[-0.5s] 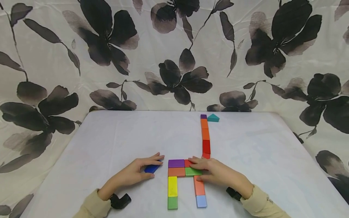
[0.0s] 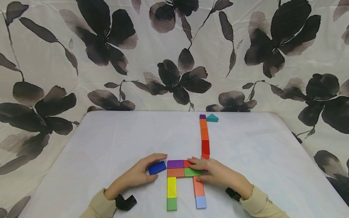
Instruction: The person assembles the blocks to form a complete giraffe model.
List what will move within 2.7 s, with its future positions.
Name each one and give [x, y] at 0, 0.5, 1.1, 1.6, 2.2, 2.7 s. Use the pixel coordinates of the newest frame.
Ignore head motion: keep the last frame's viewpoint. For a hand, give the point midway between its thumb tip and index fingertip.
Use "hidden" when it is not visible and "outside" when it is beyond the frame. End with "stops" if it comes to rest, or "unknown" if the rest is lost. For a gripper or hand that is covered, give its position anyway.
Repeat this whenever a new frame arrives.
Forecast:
left hand: [158, 165] [158, 166] [159, 167] [163, 164] [168, 165] unknown

